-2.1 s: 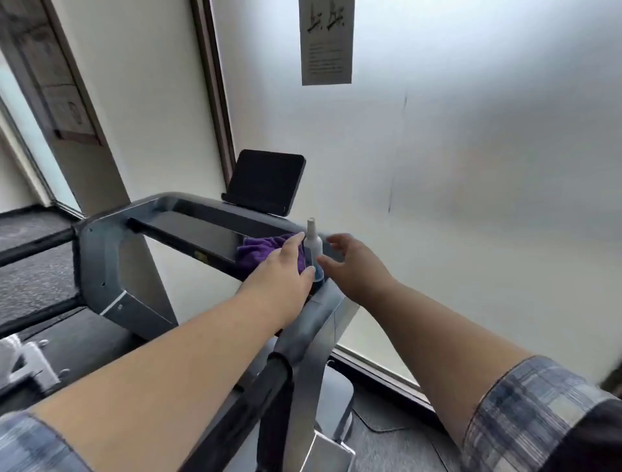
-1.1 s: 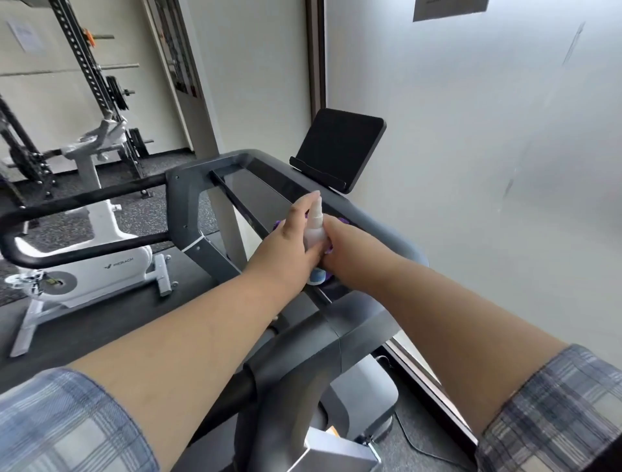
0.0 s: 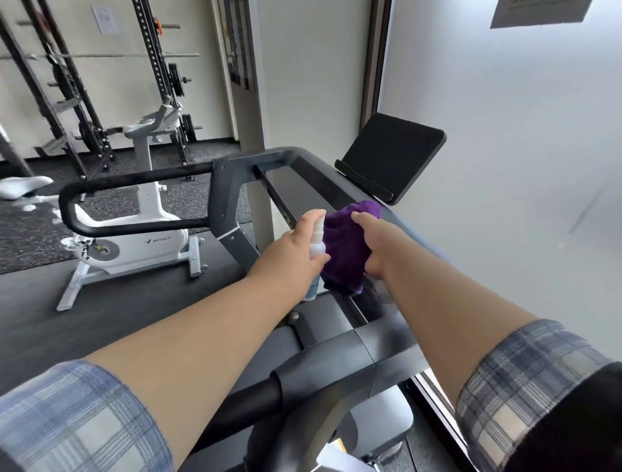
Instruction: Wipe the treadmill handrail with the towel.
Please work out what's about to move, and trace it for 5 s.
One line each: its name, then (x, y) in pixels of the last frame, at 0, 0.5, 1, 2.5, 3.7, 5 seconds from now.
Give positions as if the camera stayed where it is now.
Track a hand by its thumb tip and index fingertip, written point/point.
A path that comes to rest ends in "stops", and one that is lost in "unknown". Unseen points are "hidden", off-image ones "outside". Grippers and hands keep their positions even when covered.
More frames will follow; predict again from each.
small white spray bottle: (315, 257) (245, 271) (31, 394) outside outside outside
purple towel: (347, 245) (291, 242) (176, 307) (198, 435) (55, 467) outside
left hand: (325, 251)/(321, 210) (258, 263)/(245, 210) (61, 368)/(27, 283) outside outside outside
right hand: (345, 214)/(348, 227) (283, 221)/(280, 232) (148, 289)/(153, 291) outside/(178, 384) outside outside

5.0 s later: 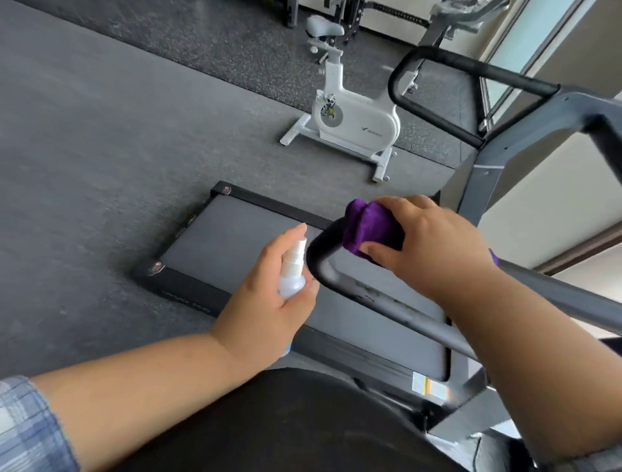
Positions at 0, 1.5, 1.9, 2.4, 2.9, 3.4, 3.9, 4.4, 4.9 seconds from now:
small white spray bottle: (290, 292) (250, 272) (254, 271) (336, 290) (448, 327) (579, 385) outside outside (570, 388)
purple towel: (384, 230) (342, 229) (379, 225) (397, 233) (485, 263) outside outside (589, 303) (576, 300)
left hand: (314, 283)/(308, 232) (281, 269)/(279, 209) (284, 266)/(278, 209) (362, 288)/(374, 237) (459, 322)/(509, 280) (571, 373)/outside outside (621, 401)/outside (575, 380)/(601, 331)
right hand: (362, 243)/(374, 201) (340, 256)/(339, 203) (321, 230)/(382, 201) (355, 245)/(378, 204) (451, 288)/(475, 232) (605, 345)/outside outside (572, 324)/(571, 272) (550, 324)/(557, 261)

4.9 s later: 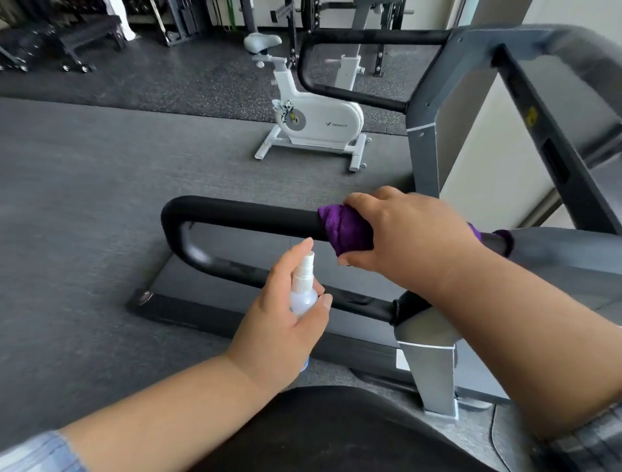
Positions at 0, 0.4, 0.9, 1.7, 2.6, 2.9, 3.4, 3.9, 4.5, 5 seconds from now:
small white spray bottle: (303, 308) (227, 297) (68, 290) (24, 314) (83, 304) (133, 305) (277, 321) (236, 319) (94, 293) (94, 249)
purple towel: (364, 230) (285, 216) (200, 205) (187, 215) (206, 209) (249, 214) (410, 238) (342, 227) (202, 209) (208, 214)
left hand: (327, 301)/(317, 249) (255, 293)/(239, 242) (102, 286)/(79, 236) (78, 309)/(22, 265) (130, 307)/(90, 261) (175, 312)/(149, 266) (307, 320)/(307, 274) (265, 316)/(254, 266) (122, 291)/(104, 245) (121, 244)/(100, 199)
right hand: (336, 257)/(348, 198) (256, 241)/(273, 192) (174, 234)/(173, 205) (167, 242)/(160, 200) (195, 233)/(194, 178) (238, 239)/(242, 183) (391, 266)/(410, 204) (294, 244)/(325, 195) (150, 232)/(177, 198) (147, 236)/(156, 225)

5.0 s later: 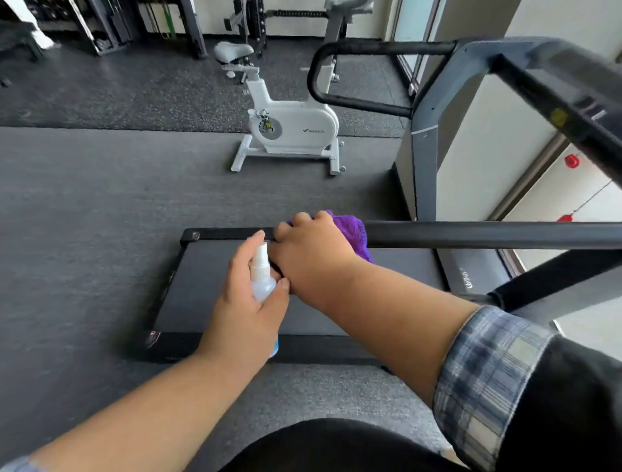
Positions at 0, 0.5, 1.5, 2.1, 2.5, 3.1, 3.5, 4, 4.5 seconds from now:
small white spray bottle: (264, 295) (382, 278) (435, 258) (287, 287) (218, 274) (212, 257) (229, 254) (287, 256) (438, 274)
purple towel: (340, 238) (438, 234) (539, 236) (383, 230) (331, 235) (326, 234) (324, 237) (438, 234) (462, 230)
left hand: (286, 285)/(266, 239) (393, 266)/(402, 219) (432, 245)/(463, 196) (300, 270)/(298, 223) (241, 266)/(233, 220) (239, 254)/(231, 210) (256, 255)/(249, 204) (311, 261)/(317, 212) (453, 284)/(489, 230)
right hand: (279, 271)/(277, 257) (421, 252)/(424, 207) (526, 261)/(506, 209) (356, 257)/(359, 211) (274, 267)/(277, 252) (307, 236)/(333, 212) (272, 256)/(295, 242) (440, 213)/(445, 209) (438, 239)/(440, 213)

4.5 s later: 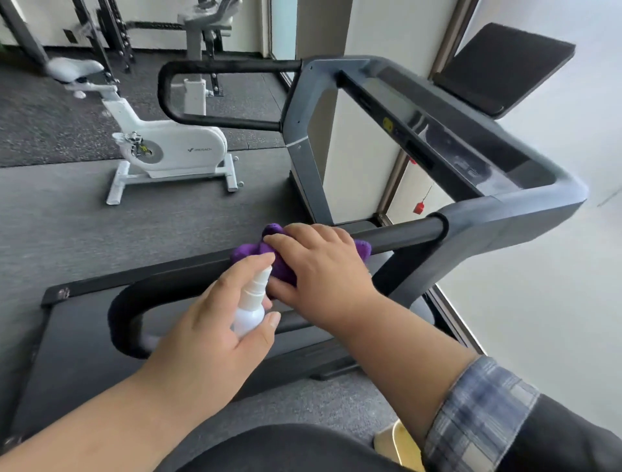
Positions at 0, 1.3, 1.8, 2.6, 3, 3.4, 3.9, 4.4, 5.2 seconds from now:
small white spray bottle: (245, 322) (185, 398) (42, 429) (25, 339) (236, 281) (222, 303) (197, 306) (317, 295) (348, 291)
purple towel: (292, 255) (250, 267) (162, 294) (190, 308) (409, 213) (364, 236) (365, 238) (414, 218) (430, 212)
left hand: (273, 323)/(280, 268) (220, 386)/(208, 327) (95, 408)/(68, 349) (88, 324)/(24, 247) (259, 274)/(265, 218) (227, 293)/(230, 242) (192, 305)/(194, 258) (332, 271)/(331, 223) (362, 264)/(355, 224)
right hand: (265, 272)/(273, 241) (204, 294)/(229, 249) (83, 352)/(81, 331) (186, 314)/(204, 266) (419, 200)/(436, 173) (338, 240)/(341, 215) (341, 247)/(342, 218) (415, 203)/(411, 187) (431, 198)/(422, 184)

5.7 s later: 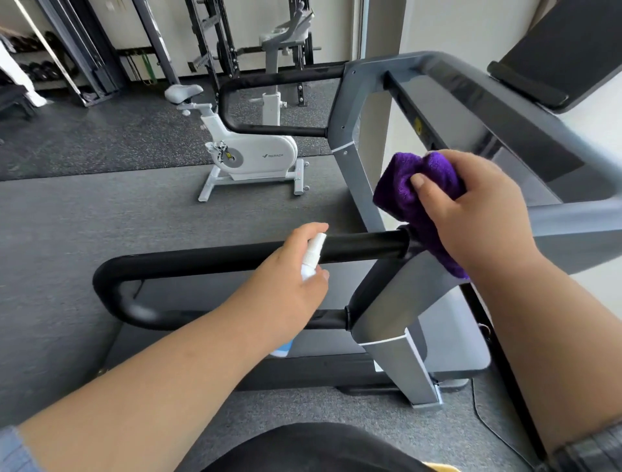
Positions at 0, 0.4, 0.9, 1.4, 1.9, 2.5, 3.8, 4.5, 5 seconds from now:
small white spray bottle: (298, 291) (350, 271) (323, 281) (274, 351) (259, 370) (243, 376) outside outside outside
purple towel: (420, 200) (424, 213) (419, 219) (349, 244) (346, 246) (336, 247) (122, 264) (116, 285) (121, 267)
left hand: (323, 265)/(330, 227) (361, 259)/(363, 231) (344, 270)/(341, 229) (305, 346)/(302, 300) (292, 365)/(285, 317) (277, 369)/(268, 318) (16, 384)/outside outside outside
right hand: (421, 177)/(424, 164) (409, 201)/(414, 185) (406, 204)/(413, 191) (310, 279)/(310, 223) (314, 278)/(313, 219) (327, 279)/(328, 224) (103, 298)/(102, 266) (93, 315)/(98, 295) (114, 293)/(109, 247)

